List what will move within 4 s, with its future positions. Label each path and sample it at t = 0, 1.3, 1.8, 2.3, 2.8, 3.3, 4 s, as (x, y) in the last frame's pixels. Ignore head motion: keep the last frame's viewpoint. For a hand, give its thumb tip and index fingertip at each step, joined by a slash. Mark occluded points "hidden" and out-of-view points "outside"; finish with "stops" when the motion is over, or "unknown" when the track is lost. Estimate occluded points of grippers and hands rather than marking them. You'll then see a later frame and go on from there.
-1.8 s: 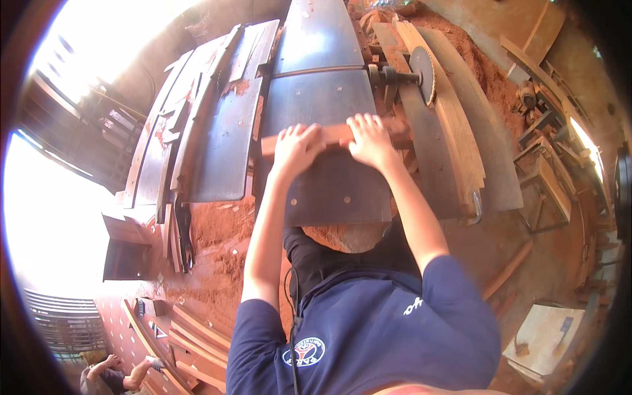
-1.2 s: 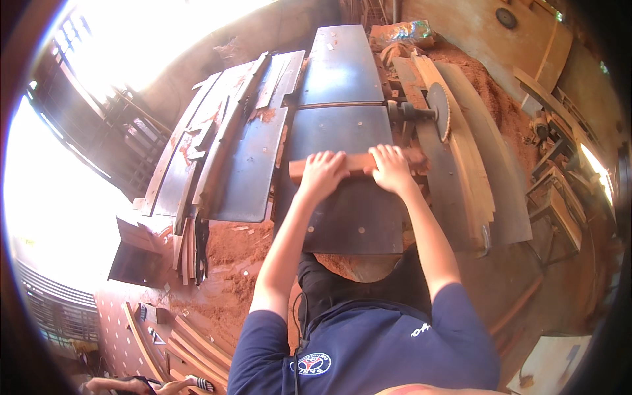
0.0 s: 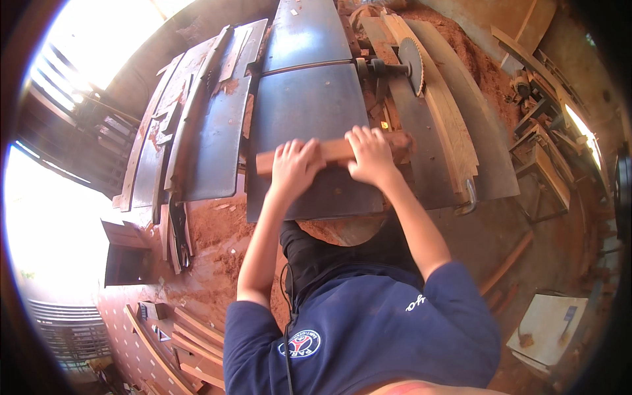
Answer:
short reddish wooden beam with a knot at one end: (335, 151) (335, 150) (338, 162) (327, 115) (343, 205) (321, 111) (327, 127)
left hand: (322, 163)/(316, 140) (321, 164)/(315, 140) (325, 176)/(321, 150) (318, 130)/(314, 110) (330, 216)/(325, 186) (312, 124)/(306, 105) (318, 141)/(310, 120)
right hand: (349, 161)/(349, 137) (346, 162)/(348, 134) (349, 174)/(354, 147) (336, 128)/(343, 107) (356, 215)/(359, 186) (329, 123)/(337, 102) (338, 138)/(341, 116)

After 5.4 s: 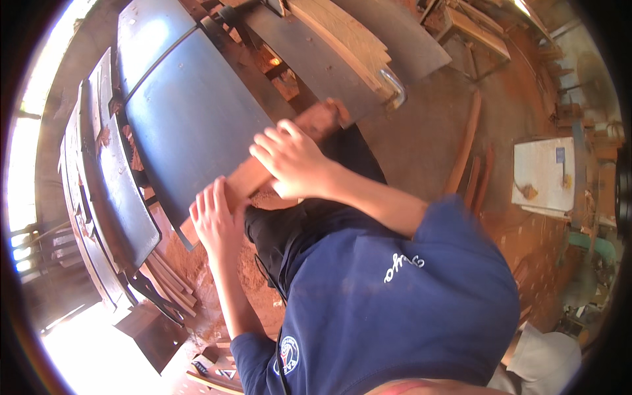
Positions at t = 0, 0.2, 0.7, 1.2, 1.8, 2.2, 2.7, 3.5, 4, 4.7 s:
short reddish wooden beam with a knot at one end: (259, 166) (203, 121) (265, 179) (190, 92) (249, 165) (198, 114) (216, 133) (242, 166) (179, 106) (210, 127)
left hand: (241, 196)/(216, 175) (198, 146)/(178, 133) (251, 201)/(222, 182) (192, 106)/(168, 104) (251, 182)/(219, 172) (202, 126)/(177, 126) (216, 152)/(188, 145) (225, 190)/(198, 174) (180, 122)/(160, 124) (206, 146)/(181, 138)
right hand: (274, 178)/(255, 151) (221, 127)/(212, 106) (277, 179)/(259, 153) (202, 96)/(198, 74) (272, 163)/(250, 141) (221, 109)/(207, 94) (235, 136)/(218, 118) (397, 101)/(402, 107) (393, 99)/(405, 96) (441, 41)/(441, 50)

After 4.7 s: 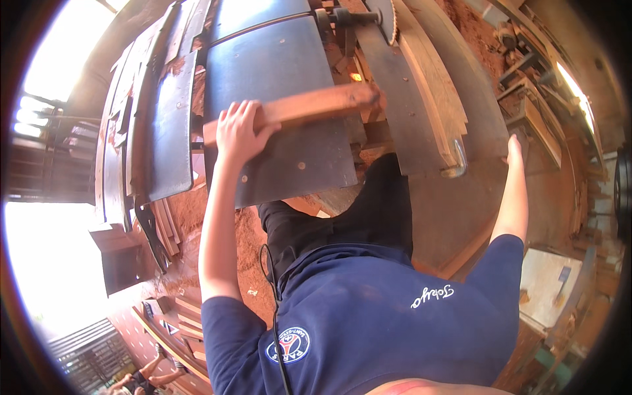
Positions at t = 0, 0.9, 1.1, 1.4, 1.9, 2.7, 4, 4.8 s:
short reddish wooden beam with a knot at one end: (291, 111) (299, 141) (282, 106) (253, 67) (290, 136) (258, 98) (264, 116) (259, 75)
left hand: (280, 125)/(260, 106) (287, 159)/(264, 142) (281, 119)/(258, 109) (262, 70)/(239, 75) (282, 150)/(259, 136) (256, 116)/(232, 115) (261, 133)/(235, 129) (276, 77)/(243, 83)
right hand: (516, 132)/(512, 139) (519, 142)/(516, 151) (520, 141)/(516, 150) (515, 136)/(513, 144) (517, 142)/(515, 147) (551, 169)/(531, 130) (414, 217)/(416, 218) (385, 164)/(408, 154)

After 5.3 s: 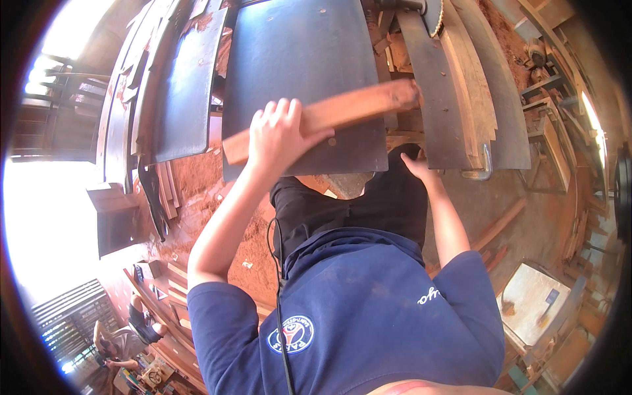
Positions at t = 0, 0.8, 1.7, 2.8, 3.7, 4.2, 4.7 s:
short reddish wooden beam with a knot at one end: (320, 116) (312, 139) (320, 130) (306, 84) (317, 117) (294, 54) (317, 109)
left hand: (326, 127)/(292, 114) (317, 150)/(286, 145) (328, 140)/(297, 131) (320, 95)/(288, 90) (323, 134)/(294, 121) (309, 63)/(280, 62) (325, 125)/(296, 113)

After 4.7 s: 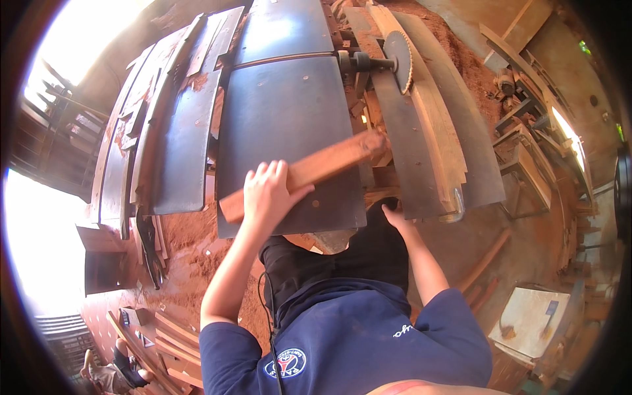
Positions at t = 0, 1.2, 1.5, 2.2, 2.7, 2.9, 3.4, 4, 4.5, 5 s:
short reddish wooden beam with a knot at one end: (302, 173) (275, 102) (274, 116) (279, 114) (291, 196) (294, 194) (300, 133) (304, 194) (297, 137) (309, 171)
left hand: (310, 187)/(283, 177) (291, 102)/(265, 106) (286, 121)/(262, 124) (292, 118)/(268, 107) (299, 231)/(284, 189) (305, 221)/(286, 180) (311, 144)/(292, 114) (317, 217)/(295, 180) (310, 144)/(288, 119) (323, 184)/(305, 153)
right hand: (382, 205)/(402, 197) (388, 199)/(399, 194) (388, 199)/(400, 197) (392, 197)/(400, 193) (393, 200)/(398, 197) (394, 200)/(401, 197) (368, 222)/(384, 204) (403, 212)/(394, 221) (391, 215)/(406, 215) (385, 215)/(402, 215)

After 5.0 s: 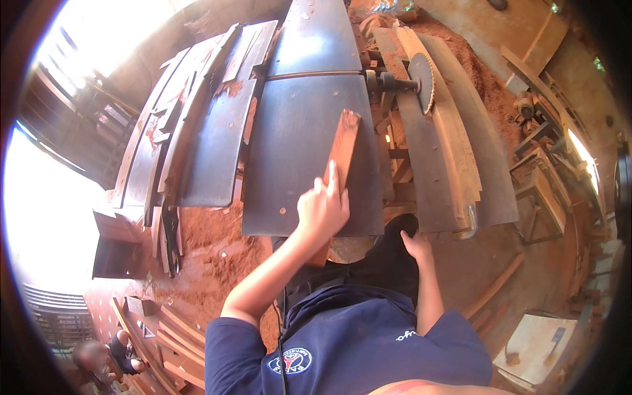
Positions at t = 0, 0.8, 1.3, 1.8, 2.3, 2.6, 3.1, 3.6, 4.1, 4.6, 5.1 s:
short reddish wooden beam with a knot at one end: (333, 181) (345, 186) (342, 151) (326, 179) (279, 161) (280, 193) (275, 138) (281, 170) (288, 198) (307, 134) (324, 197)
left hand: (344, 194)/(330, 164) (352, 201)/(344, 169) (353, 160)/(343, 134) (334, 196)/(332, 164) (289, 167)/(276, 147) (288, 208)/(277, 183) (285, 137)/(272, 122) (290, 180)/(281, 157) (297, 211)/(289, 184) (317, 138)/(311, 116) (334, 212)/(336, 180)

